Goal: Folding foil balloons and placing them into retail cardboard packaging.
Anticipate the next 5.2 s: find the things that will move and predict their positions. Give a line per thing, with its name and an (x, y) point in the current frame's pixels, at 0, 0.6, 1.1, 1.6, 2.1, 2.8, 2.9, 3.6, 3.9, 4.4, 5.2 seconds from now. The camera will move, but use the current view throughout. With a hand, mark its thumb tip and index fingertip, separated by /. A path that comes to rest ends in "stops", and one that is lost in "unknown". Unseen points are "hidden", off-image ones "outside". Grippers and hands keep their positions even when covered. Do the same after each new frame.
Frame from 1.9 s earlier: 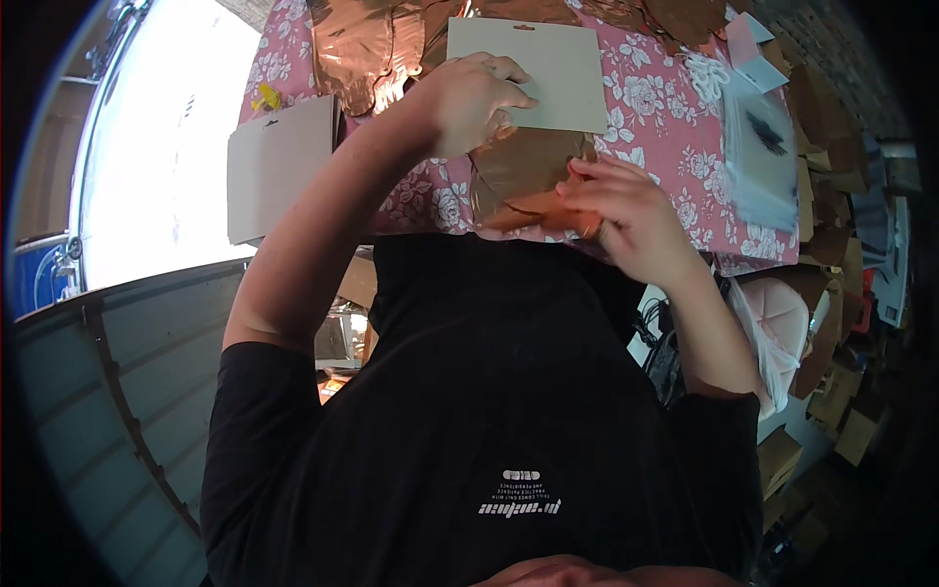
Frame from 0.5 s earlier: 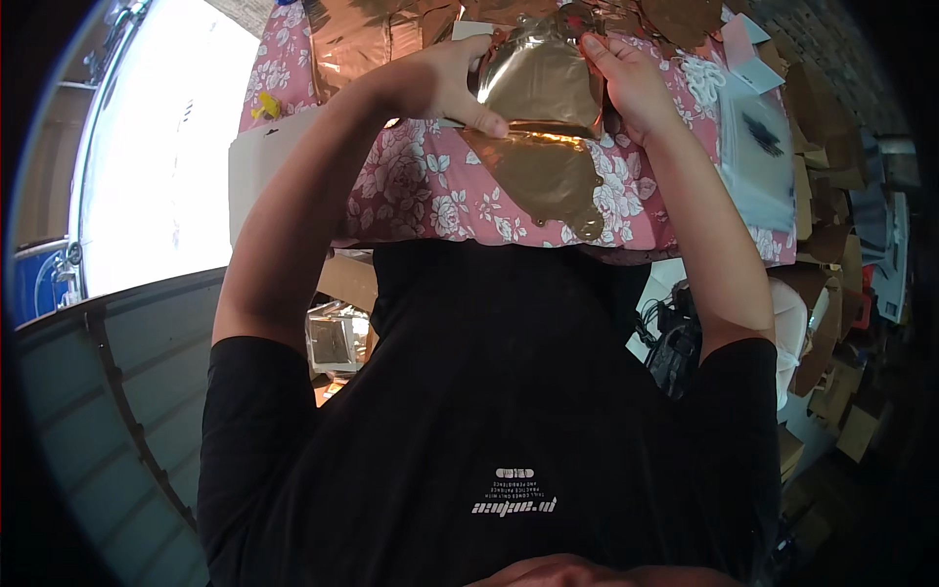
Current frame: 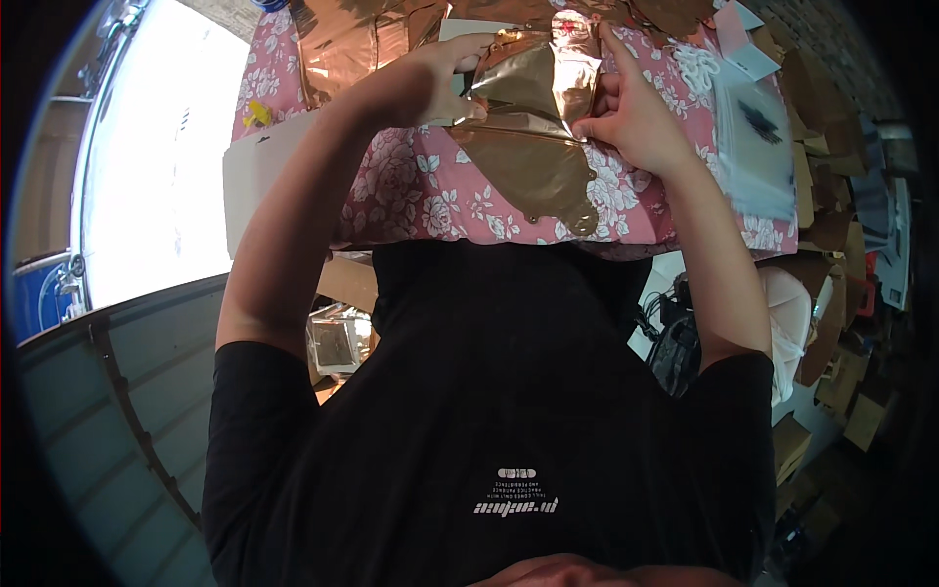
FALL printed cardboard card: (472, 44) (467, 38) (469, 38) (469, 38) (462, 49) outside outside (643, 87) (638, 109) (659, 91) (659, 91)
copper foil balloon: (537, 81) (533, 77) (533, 77) (524, 78) (524, 74) (522, 69) (523, 70) (518, 73) (519, 66) (522, 76) (511, 72)
left hand: (473, 109)/(497, 43) (480, 109)/(506, 42) (494, 143)/(504, 74) (529, 198)/(523, 123) unknown
right hand: (580, 129)/(602, 33) (572, 123)/(613, 39) (569, 126)/(598, 44) (578, 96)/(598, 53) (584, 73)/(563, 11) (610, 11)/(608, 1) outside (717, 156)/(714, 133) (686, 184)/(688, 152) (607, 160)/(614, 121) (562, 123)/(570, 106)

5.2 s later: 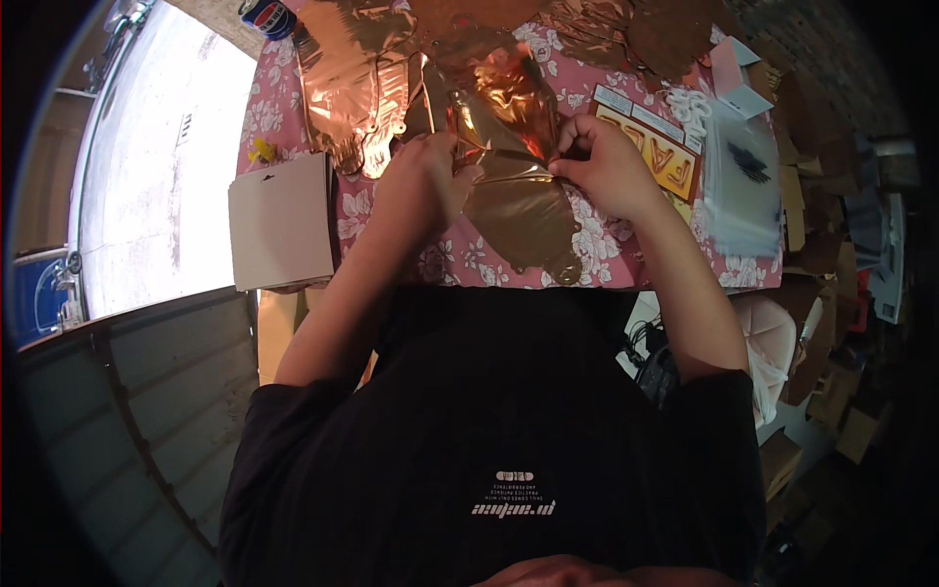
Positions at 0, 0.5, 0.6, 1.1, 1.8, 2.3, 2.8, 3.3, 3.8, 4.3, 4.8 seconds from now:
FALL printed cardboard card: (648, 150) (648, 150) (648, 150) (648, 150) (624, 193) (664, 216) (533, 215) (489, 165) (632, 99) (584, 197) (535, 154)
copper foil balloon: (505, 120) (503, 121) (503, 123) (501, 122) (509, 119) (500, 119) (497, 112) (497, 112) (478, 106) (553, 104) (524, 83)
left hand: (469, 174)/(450, 154) (455, 170)/(442, 174) (455, 172)/(440, 176) (466, 165)/(432, 121) (478, 166)/(462, 107) (481, 176)/(471, 132) (448, 237)/(443, 179) (427, 254)/(402, 222) (550, 195)/(519, 129) (559, 251)/(572, 202) (555, 257)/(531, 216)
right hand: (552, 170)/(560, 153) (546, 162)/(559, 134) (546, 163)/(558, 134) (578, 161)/(596, 107) (643, 264)/(634, 227) (722, 259)/(718, 238) (602, 238)/(583, 228) (532, 198)/(526, 178) (688, 144)/(686, 130) (662, 241)/(650, 220) (588, 184)/(568, 166)

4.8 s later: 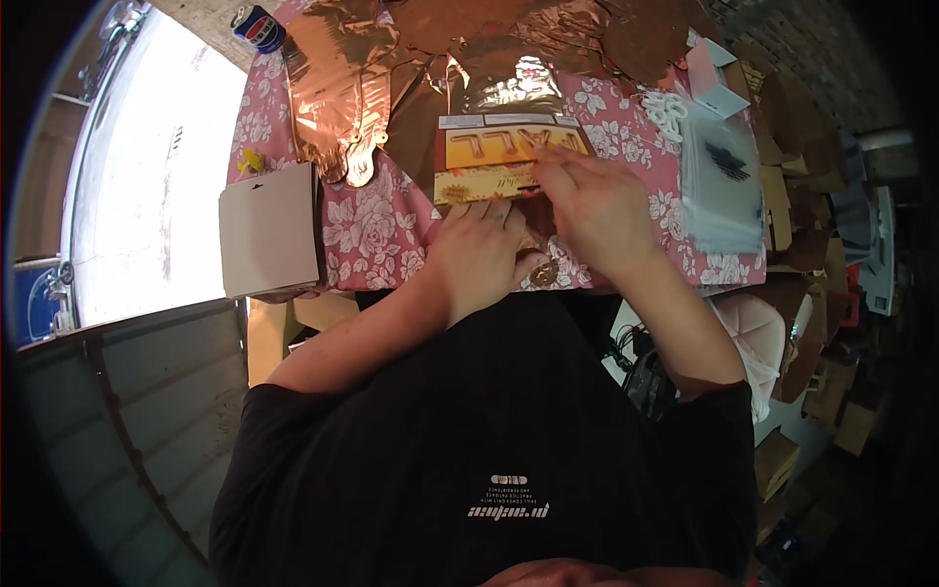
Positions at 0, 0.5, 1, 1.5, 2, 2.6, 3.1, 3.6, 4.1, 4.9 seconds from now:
FALL printed cardboard card: (514, 158) (641, 112) (630, 147) (639, 150) (633, 144) (653, 144) (495, 151) (505, 136) stops
copper foil balloon: (503, 91) (505, 116) (512, 119) (510, 119) (502, 194) (504, 191) (505, 229) stops
left hand: (536, 259)/(513, 220) (510, 202)/(491, 146) (478, 161)/(453, 116) (468, 149)/(454, 140) (432, 236)/(462, 205) (444, 204)/(457, 174) (447, 162)/(461, 124) (473, 163)/(497, 135) (472, 163)/(494, 136) (469, 164)/(489, 136)
right hand: (566, 186)/(546, 169) (692, 169)/(689, 150) (588, 186)/(599, 149) (561, 187)/(580, 132) (593, 223)/(590, 167) (660, 191)/(656, 165) (532, 197)/(514, 173) (564, 174)/(553, 156) (563, 173)/(554, 156) (557, 189)/(551, 162)

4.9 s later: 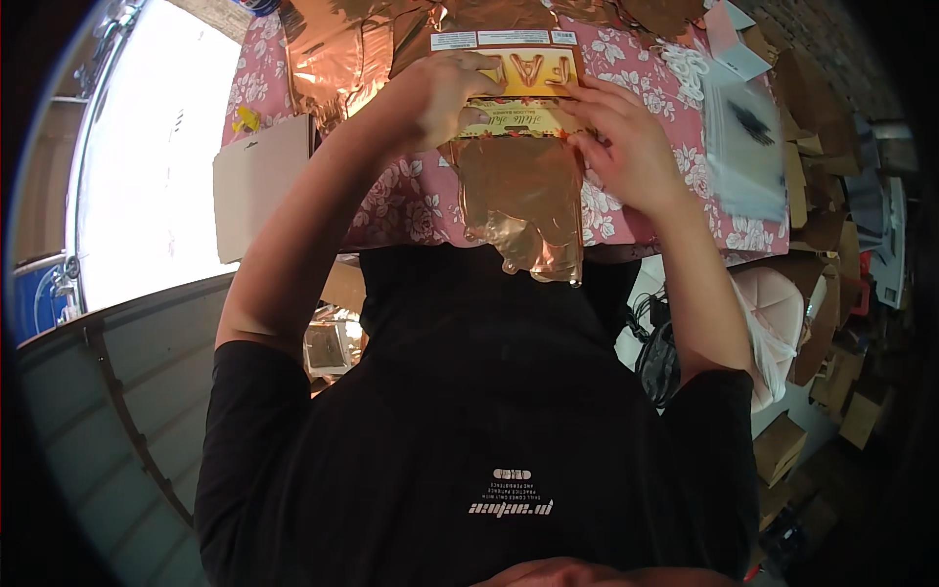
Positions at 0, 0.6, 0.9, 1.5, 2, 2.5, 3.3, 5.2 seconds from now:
FALL printed cardboard card: (508, 84) (510, 86) (512, 64) (501, 74) (505, 80) (509, 77) (513, 78) (495, 87)
copper foil balloon: (518, 176) (518, 181) (520, 116) (505, 94) (507, 92) (505, 91) (513, 89) (498, 13)
left hand: (476, 114)/(498, 85) (474, 114)/(496, 88) (461, 115)/(484, 87) (451, 113)/(482, 47) (449, 94)/(457, 83) (438, 47)/(460, 17) (542, 210)/(523, 127) (542, 211)/(519, 146)
right hand: (573, 137)/(565, 109) (592, 226)/(555, 206) (586, 106)/(568, 99) (555, 122)/(580, 40) (562, 116)/(574, 84) (563, 112)/(576, 92) (569, 63)/(556, 24) (536, 127)/(543, 66)

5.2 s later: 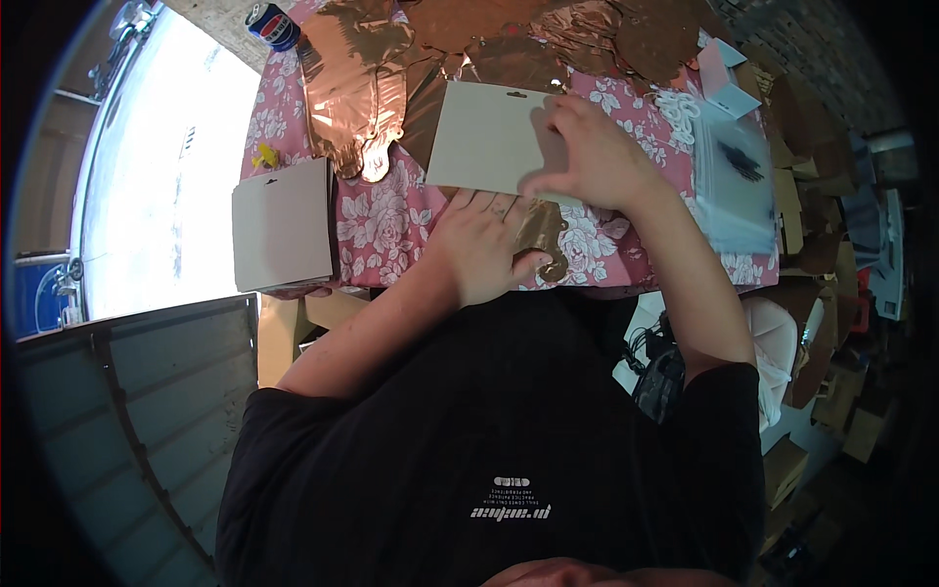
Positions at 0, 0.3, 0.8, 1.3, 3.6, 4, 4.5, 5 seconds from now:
FALL printed cardboard card: (502, 139) (511, 146) (512, 143) (519, 152) (512, 184) (532, 188) (622, 189) (633, 199)
copper foil balloon: (506, 66) (506, 79) (508, 80) (511, 79) (521, 146) (530, 147) (527, 152) (524, 159)
left hand: (542, 255)/(523, 193) (543, 254)/(525, 187) (537, 249)/(523, 186) (503, 161)/(519, 120) (506, 139)/(524, 93) (507, 153)/(524, 107) unknown
right hand: (539, 176)/(546, 116) (567, 190)/(528, 139) (561, 188)/(527, 146) (549, 207)/(526, 156) (568, 127)/(551, 117) (557, 226)/(574, 165) (629, 208)/(652, 183) (544, 200)/(553, 151)

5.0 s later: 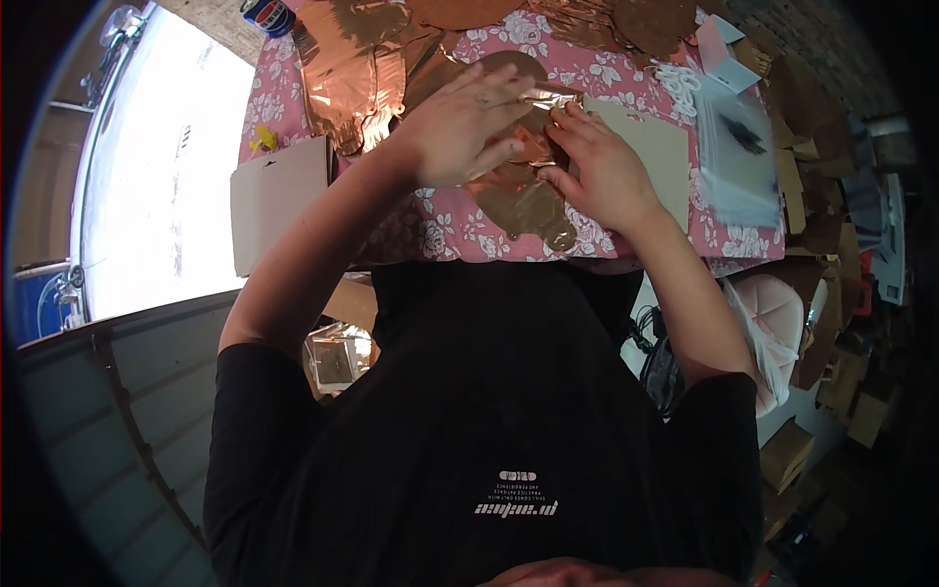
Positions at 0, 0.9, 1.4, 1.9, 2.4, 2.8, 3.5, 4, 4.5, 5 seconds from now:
FALL printed cardboard card: (640, 158) (640, 158) (640, 158) (640, 158) (640, 158) (640, 158) (640, 158) (640, 158) (635, 169) (501, 109)
copper foil balloon: (525, 129) (527, 125) (526, 118) (521, 116) (521, 113) (515, 117) (518, 119) (513, 118) (522, 119) (505, 148)
small white ribbon coil: hidden hidden hidden hidden hidden hidden (674, 54) (511, 133) (511, 133) hidden
left hand: (508, 144)/(527, 97) (498, 168)/(517, 115) (506, 152)/(505, 133) (493, 150)/(499, 139) (486, 163)/(492, 154) (484, 172)/(485, 165) (491, 175)/(498, 163) (484, 182)/(500, 160) (485, 181)/(503, 157) (480, 194)/(494, 171)
right hand: (547, 172)/(554, 124) (571, 126)/(571, 93) (534, 151)/(532, 141) (528, 157)/(525, 150) (525, 169)/(523, 163) (580, 114)/(585, 105) (674, 65)/(681, 60) (589, 147)/(575, 102) (667, 147)/(662, 110) (534, 148)/(522, 123)

